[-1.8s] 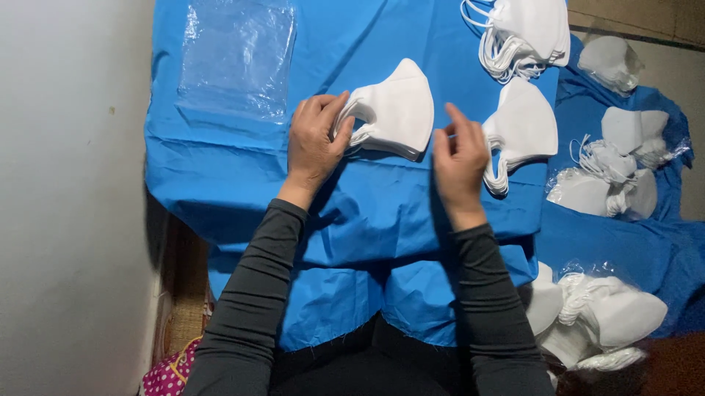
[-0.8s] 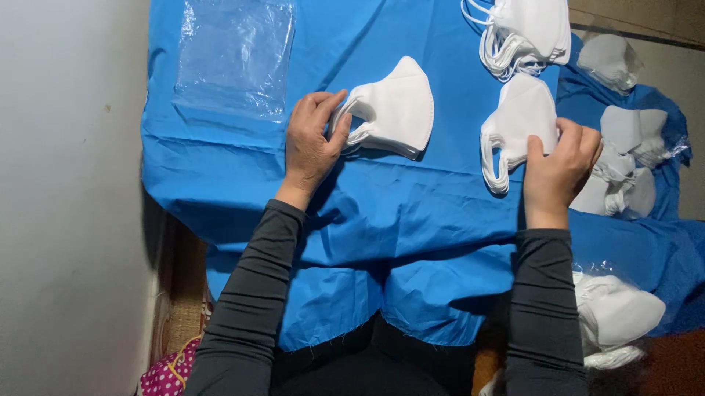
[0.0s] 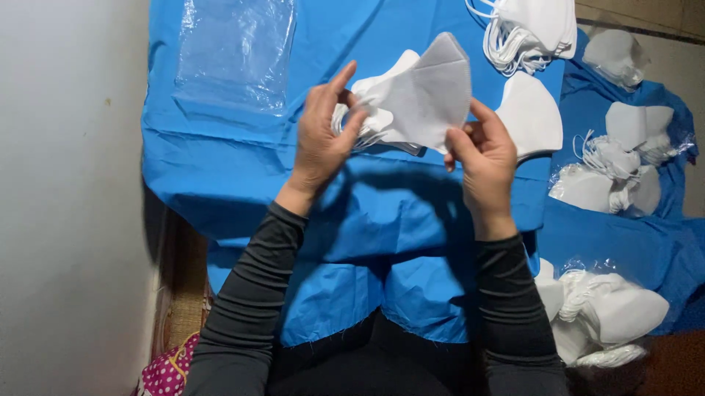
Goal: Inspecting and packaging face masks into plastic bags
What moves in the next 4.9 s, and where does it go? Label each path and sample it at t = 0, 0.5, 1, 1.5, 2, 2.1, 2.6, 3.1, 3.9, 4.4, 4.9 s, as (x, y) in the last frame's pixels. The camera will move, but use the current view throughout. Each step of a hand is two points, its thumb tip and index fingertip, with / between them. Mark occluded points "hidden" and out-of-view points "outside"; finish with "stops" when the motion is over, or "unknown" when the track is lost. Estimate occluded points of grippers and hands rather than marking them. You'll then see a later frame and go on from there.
white folded face mask: (427, 96) (405, 97) (398, 101) (400, 102) (400, 102) (400, 102) (400, 102) (400, 102) hidden hidden hidden
white folded face mask: (529, 116) (529, 116) (529, 116) (529, 116) (529, 116) (529, 116) (532, 115) (476, 104) (405, 96) stops
left hand: (365, 110)/(352, 65) (358, 105)/(356, 80) (344, 115)/(348, 92) (354, 110)/(346, 83) (349, 107)/(346, 86) (349, 107)/(345, 86) (347, 105)/(343, 82) (347, 133)/(339, 74) (347, 107)/(347, 82) (344, 110)/(356, 82) (351, 106)/(357, 79)
right hand: (450, 128)/(463, 95) (434, 121)/(446, 97) (424, 124)/(424, 107) (433, 125)/(433, 107) (545, 127)/(569, 100) (546, 133)/(587, 103) (546, 134)/(571, 119) (516, 138)/(510, 122) (432, 121)/(446, 91) (426, 122)/(425, 101) (478, 120)/(486, 92)

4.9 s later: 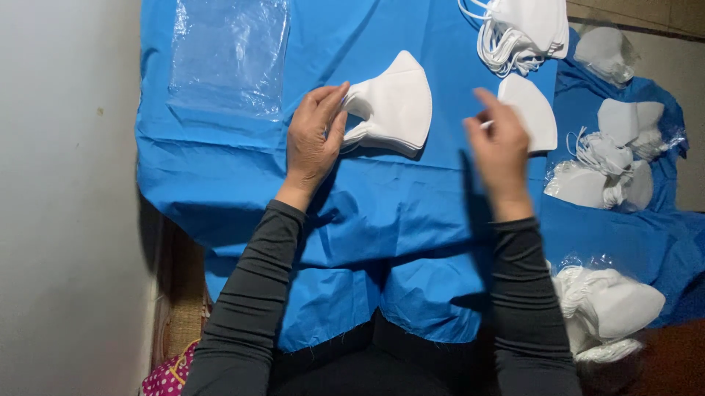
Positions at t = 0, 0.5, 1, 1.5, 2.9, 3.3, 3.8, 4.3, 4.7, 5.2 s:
white folded face mask: (528, 114) (528, 114) (526, 115) (492, 104) (397, 101) (396, 99) (396, 99) (396, 99) hidden hidden
white folded face mask: hidden hidden hidden hidden (507, 110) (507, 110) (512, 106) (499, 111) (427, 104) (401, 101)
left hand: (344, 109)/(349, 82) (337, 111)/(348, 90) (345, 111)/(340, 83) (381, 132)/(362, 69) (346, 112)/(345, 88) (348, 108)/(339, 82) (345, 108)/(336, 82) (400, 132)/(375, 60) (354, 99)/(357, 74) (346, 99)/(350, 79)
right hand: (471, 120)/(478, 92) (532, 132)/(564, 106) (549, 128)/(559, 114) (525, 121)/(541, 101) (428, 122)/(427, 105) (508, 125)/(547, 102) (524, 126)/(533, 121) (522, 129)/(526, 120) (455, 122)/(479, 85) (427, 113)/(430, 92)

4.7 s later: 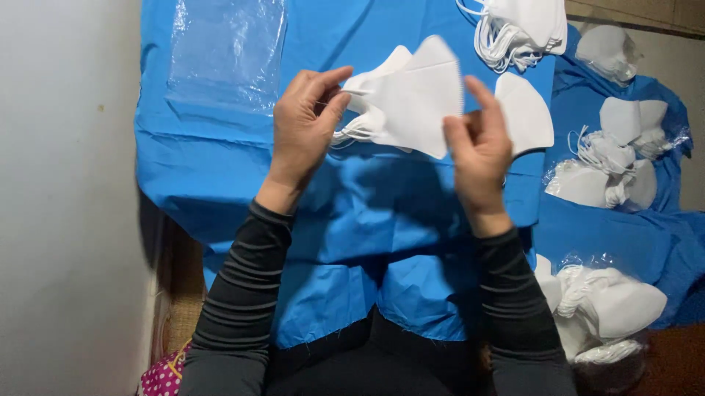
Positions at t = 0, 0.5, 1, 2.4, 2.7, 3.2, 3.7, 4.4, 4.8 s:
white folded face mask: (416, 98) (393, 96) (391, 96) (389, 89) (389, 89) (389, 89) hidden hidden hidden
white folded face mask: (523, 113) (523, 113) (523, 113) (518, 115) (519, 114) (442, 100) (398, 92) (398, 99) (397, 94)
left hand: (347, 95)/(350, 70) (342, 96)/(345, 76) (339, 110)/(343, 87) (337, 103)/(334, 87) (334, 102)/(331, 85) (382, 124)/(353, 54) (342, 98)/(345, 75) (343, 109)/(342, 83) (347, 105)/(333, 75)
right hand: (449, 118)/(472, 81) (422, 110)/(425, 89) (416, 110)/(413, 93) (528, 131)/(554, 112) (552, 128)/(550, 126) (475, 129)/(486, 94) (431, 115)/(435, 87) (424, 118)/(419, 102) (430, 119)/(433, 97)

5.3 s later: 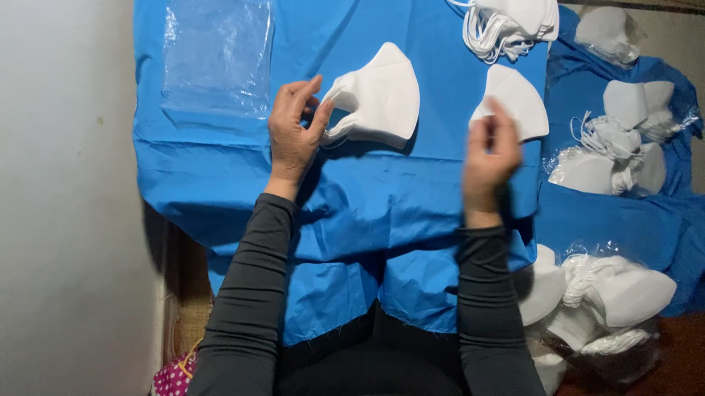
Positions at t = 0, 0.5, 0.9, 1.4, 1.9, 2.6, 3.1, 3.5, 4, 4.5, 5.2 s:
white folded face mask: (517, 106) (517, 106) (518, 108) (425, 93) (384, 89) (382, 91) (382, 91) (382, 91) (382, 91) (382, 91) hidden
white folded face mask: hidden hidden hidden (510, 105) (510, 105) (510, 105) (510, 105) (510, 105) (507, 105) (464, 97) (379, 91)
left hand: (330, 102)/(318, 76) (326, 102)/(322, 81) (326, 103)/(320, 81) (375, 127)/(353, 71) (329, 96)/(331, 76) (339, 111)/(323, 82) (329, 106)/(318, 84) (325, 107)/(319, 90) (323, 106)/(317, 88) (361, 117)/(343, 66) (330, 105)/(329, 76)
right hand: (479, 120)/(489, 98) (511, 129)/(549, 98) (548, 116)/(551, 116) (458, 119)/(466, 92) (417, 110)/(421, 84) (426, 114)/(425, 93) (512, 122)/(544, 91) (512, 120)/(554, 89) (522, 120)/(542, 98) (506, 112)/(508, 88) (413, 105)/(410, 82)

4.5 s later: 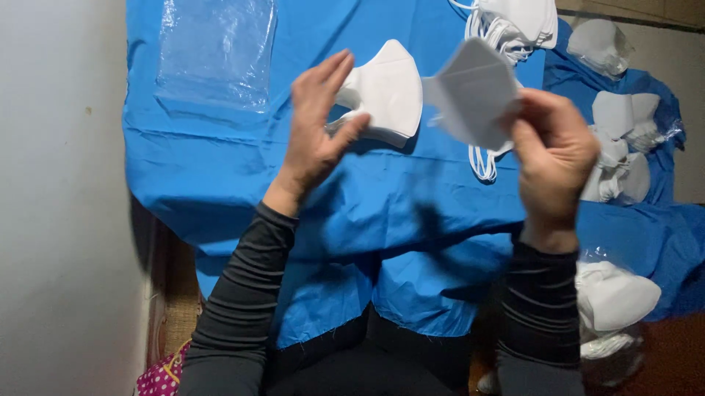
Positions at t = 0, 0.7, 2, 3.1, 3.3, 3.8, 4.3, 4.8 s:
white folded face mask: (476, 96) (384, 89) (388, 89) hidden hidden hidden hidden hidden
white folded face mask: hidden (509, 113) (509, 113) (413, 86) (396, 86) (386, 93) stops
left hand: (366, 114)/(349, 61) (331, 101)/(332, 72) (329, 98)/(321, 70) (348, 90)/(343, 53) (335, 84)/(336, 61) (328, 103)/(336, 79) (342, 110)/(315, 73) (397, 151)/(397, 123)
right hand: (512, 114)/(515, 90) (416, 105)/(414, 82) (511, 124)/(541, 102) (442, 113)/(465, 79) (429, 107)/(442, 76) (411, 110)/(406, 97) (508, 123)/(530, 90) (513, 134)/(541, 110)

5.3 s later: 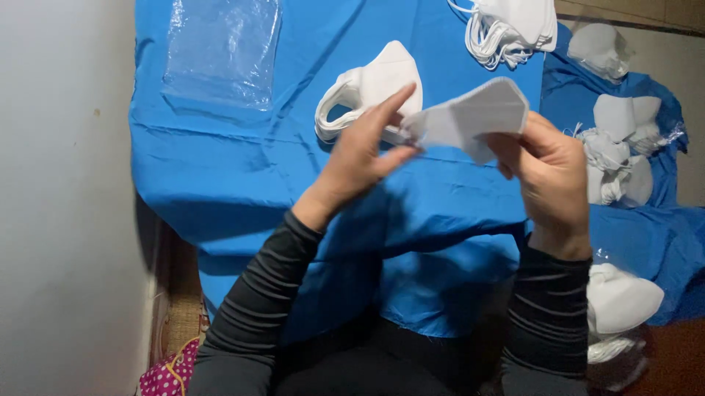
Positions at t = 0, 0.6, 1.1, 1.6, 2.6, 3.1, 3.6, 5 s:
white folded face mask: (474, 119) (398, 90) (387, 89) hidden hidden hidden hidden hidden
left hand: (420, 154)/(407, 85) (337, 85)/(340, 64) (345, 93)/(329, 63) (387, 89)/(360, 73) (386, 102)/(370, 78) (393, 102)/(371, 85) (395, 103)/(371, 88) (377, 93)/(381, 80)
right hand: (491, 133)/(485, 115) (425, 106)/(444, 69) (418, 104)/(431, 79) (406, 113)/(428, 86) (406, 118)/(420, 89) (400, 114)/(418, 84) (401, 112)/(419, 79) (392, 112)/(417, 77)

